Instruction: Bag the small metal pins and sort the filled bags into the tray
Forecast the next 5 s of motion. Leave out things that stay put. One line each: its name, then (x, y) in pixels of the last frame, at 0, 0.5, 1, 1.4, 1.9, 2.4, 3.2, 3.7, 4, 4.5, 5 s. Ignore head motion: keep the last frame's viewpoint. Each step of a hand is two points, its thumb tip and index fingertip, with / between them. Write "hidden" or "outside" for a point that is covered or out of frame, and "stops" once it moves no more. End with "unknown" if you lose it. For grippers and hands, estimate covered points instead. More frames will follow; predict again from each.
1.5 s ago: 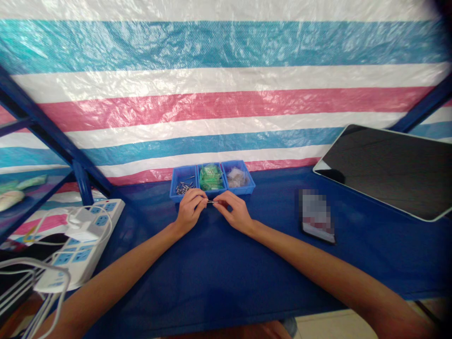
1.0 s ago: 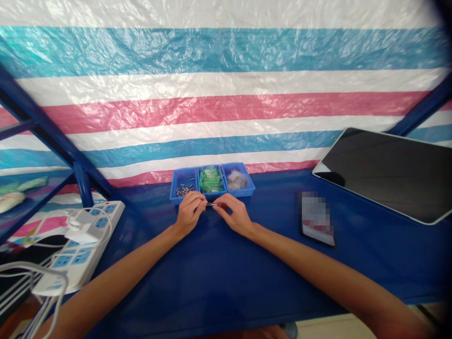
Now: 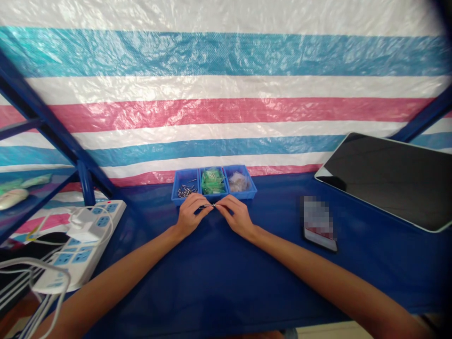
left hand: (211, 209)/(211, 207) (206, 204)/(212, 199) (210, 207)/(210, 203) (211, 209)/(211, 207) (210, 209)/(209, 206) (202, 202)/(206, 198) (198, 196)/(201, 196) (201, 198)/(206, 198) (206, 201)/(209, 199) stops

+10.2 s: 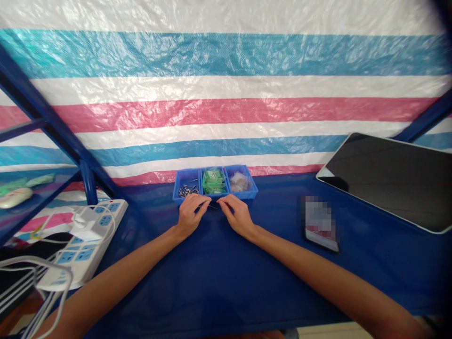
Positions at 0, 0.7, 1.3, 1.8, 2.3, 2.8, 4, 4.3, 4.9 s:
small metal pin: (213, 202) (213, 200) (211, 208) (213, 204) (198, 188) hidden hidden hidden hidden
left hand: (208, 205)/(212, 202) (207, 204)/(213, 196) (208, 204)/(209, 204) (209, 206)/(210, 198) (194, 192)/(195, 188) (190, 189)/(188, 180) (201, 198)/(205, 201) (204, 199)/(207, 200) (210, 203)/(211, 202)

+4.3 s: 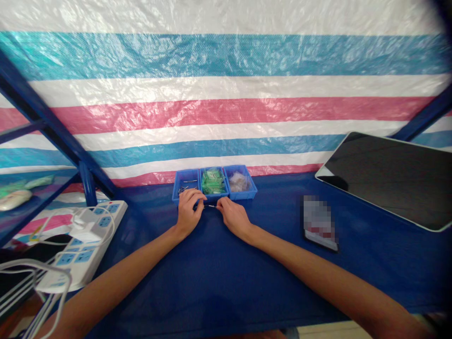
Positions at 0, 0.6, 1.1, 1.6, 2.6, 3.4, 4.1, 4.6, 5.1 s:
left hand: (203, 199)/(207, 201) (209, 203)/(211, 202) (208, 202)/(209, 201) (209, 204)/(211, 202) stops

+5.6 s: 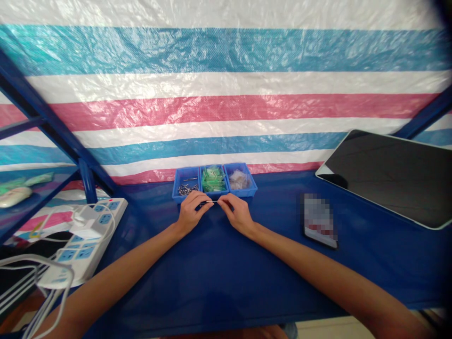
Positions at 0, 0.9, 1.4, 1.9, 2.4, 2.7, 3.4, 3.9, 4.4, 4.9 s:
small metal pin: (215, 201) (212, 198) (211, 198) (210, 203) (211, 204) (211, 205) (212, 202) (214, 202) (189, 181) hidden
left hand: (212, 205)/(212, 202) (208, 202)/(212, 198) (207, 202)/(213, 194) (209, 203)/(210, 198) (209, 205)/(211, 199) (209, 205)/(212, 198) (209, 203)/(208, 206) (211, 206)/(211, 206) (189, 187)/(186, 183) (191, 189)/(187, 183)
right hand: (220, 202)/(218, 204) (221, 201)/(216, 200) (222, 201)/(216, 201) (221, 203)/(216, 200) (216, 208)/(213, 204) (217, 207)/(213, 207) (218, 205)/(216, 202) (221, 202)/(218, 205) (222, 202)/(216, 203) (210, 218)/(202, 208)

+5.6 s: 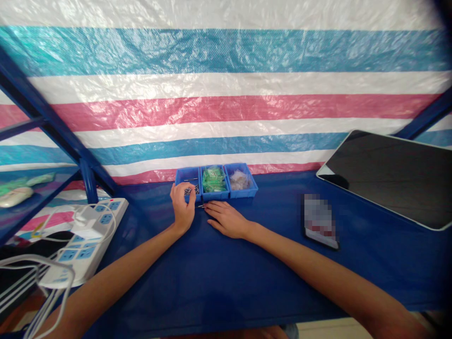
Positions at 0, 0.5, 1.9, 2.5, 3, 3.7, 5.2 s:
small metal pin: (201, 206) (205, 205) (213, 201) stops
left hand: (194, 191)/(195, 189) (200, 194)/(202, 194) (204, 197)/(207, 197) (210, 201)/(211, 200) (211, 203)/(213, 199) (207, 200)/(212, 196) (210, 203)/(212, 201)
right hand: (209, 222)/(202, 211) (213, 215)/(207, 210) (221, 202)/(219, 205) (221, 201)/(218, 200) (220, 202)/(217, 204) (222, 200)/(217, 202) (221, 202)/(219, 207)

